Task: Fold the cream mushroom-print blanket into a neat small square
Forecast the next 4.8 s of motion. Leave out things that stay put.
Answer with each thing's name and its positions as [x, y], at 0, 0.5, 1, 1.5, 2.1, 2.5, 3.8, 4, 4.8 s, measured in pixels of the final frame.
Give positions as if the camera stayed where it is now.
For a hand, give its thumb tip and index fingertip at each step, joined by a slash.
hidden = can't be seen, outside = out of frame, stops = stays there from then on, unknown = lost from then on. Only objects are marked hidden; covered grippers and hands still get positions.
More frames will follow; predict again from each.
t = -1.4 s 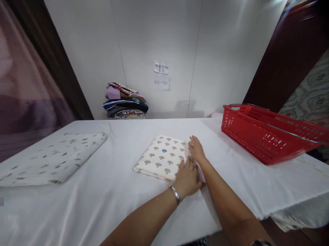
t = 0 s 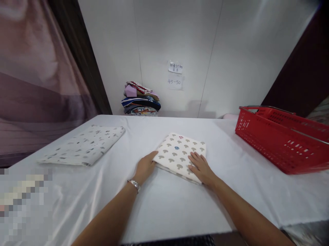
cream mushroom-print blanket: [181, 154] [180, 154] [184, 154] [166, 165] [172, 163] [174, 156] [172, 151] stops
left hand: [153, 160]/[158, 152] [163, 170]/[177, 160] [158, 157]/[171, 147] [168, 131]/[180, 123] [156, 146]/[149, 142] [157, 143]/[154, 139] [187, 170]/[184, 170] [186, 167]/[183, 171] [183, 166]/[181, 170]
right hand: [189, 165]/[187, 156] [201, 182]/[190, 170] [200, 174]/[190, 159] [200, 153]/[195, 143] [193, 156]/[192, 153] [197, 150]/[195, 151] [199, 159]/[193, 159] stops

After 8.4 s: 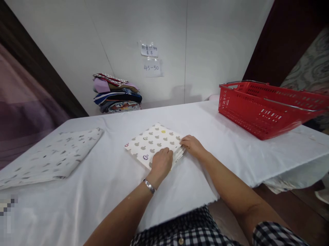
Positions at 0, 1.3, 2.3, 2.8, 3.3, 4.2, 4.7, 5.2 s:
cream mushroom-print blanket: [155, 142] [155, 142] [155, 143] [156, 144] [155, 144] [156, 145] [158, 148] [160, 145]
left hand: [170, 154]/[169, 157] [169, 153]/[170, 155] [171, 154]/[170, 158] [169, 152]/[168, 157] [172, 152]/[170, 156] [168, 148]/[168, 154] [150, 139]/[150, 140] [138, 143]/[135, 147]
right hand: [181, 145]/[179, 145] [181, 146]/[178, 146] [185, 144]/[181, 143] [193, 140]/[190, 140] [188, 141]/[185, 138] [187, 140]/[188, 142] [186, 143]/[185, 136] [184, 129]/[182, 123]

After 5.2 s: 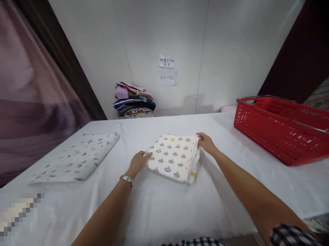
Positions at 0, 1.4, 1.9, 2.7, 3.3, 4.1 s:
left hand: [152, 152]/[148, 155] [184, 177]/[184, 168] [193, 165]/[191, 170] [196, 168]/[199, 164] [199, 170]/[200, 167] [192, 158]/[193, 158]
right hand: [198, 142]/[195, 136] [204, 164]/[201, 165] [201, 163]/[201, 166] [202, 166]/[202, 168] [203, 167]/[203, 162] [199, 161]/[200, 165]

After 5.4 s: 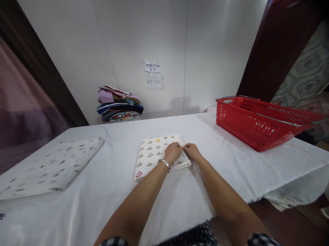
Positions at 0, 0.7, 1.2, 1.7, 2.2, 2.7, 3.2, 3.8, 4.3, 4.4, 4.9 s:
left hand: [181, 147]/[181, 150] [179, 145]/[180, 148] [183, 145]/[181, 149] [181, 145]/[181, 149] [180, 135]/[176, 136] [178, 134]/[177, 135] [179, 135]/[178, 136] [178, 134]/[178, 136] [178, 133]/[178, 135] [178, 133]/[178, 135] [176, 134]/[177, 135]
right hand: [184, 148]/[184, 150] [184, 147]/[184, 150] [184, 148]/[183, 150] [183, 148]/[183, 151] [183, 151]/[183, 152] [183, 150]/[182, 150] [181, 150]/[182, 150] [182, 136]/[180, 135] [181, 135]/[179, 134] [181, 134]/[178, 132] [180, 134]/[179, 135]

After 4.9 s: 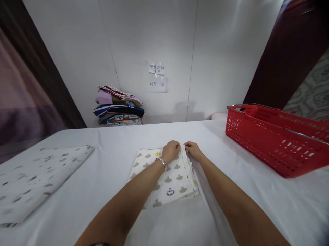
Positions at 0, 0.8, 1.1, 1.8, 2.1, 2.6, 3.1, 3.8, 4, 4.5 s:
left hand: [179, 146]/[181, 147] [186, 154]/[183, 152] [184, 153]/[182, 152] unknown
right hand: [184, 147]/[183, 147] [184, 148]/[181, 147] [183, 149]/[181, 148] [185, 149]/[183, 147] [188, 157]/[188, 160] [185, 165]/[185, 165] [187, 166]/[186, 170] [188, 154]/[188, 157] [183, 150]/[187, 148] [184, 151]/[184, 148]

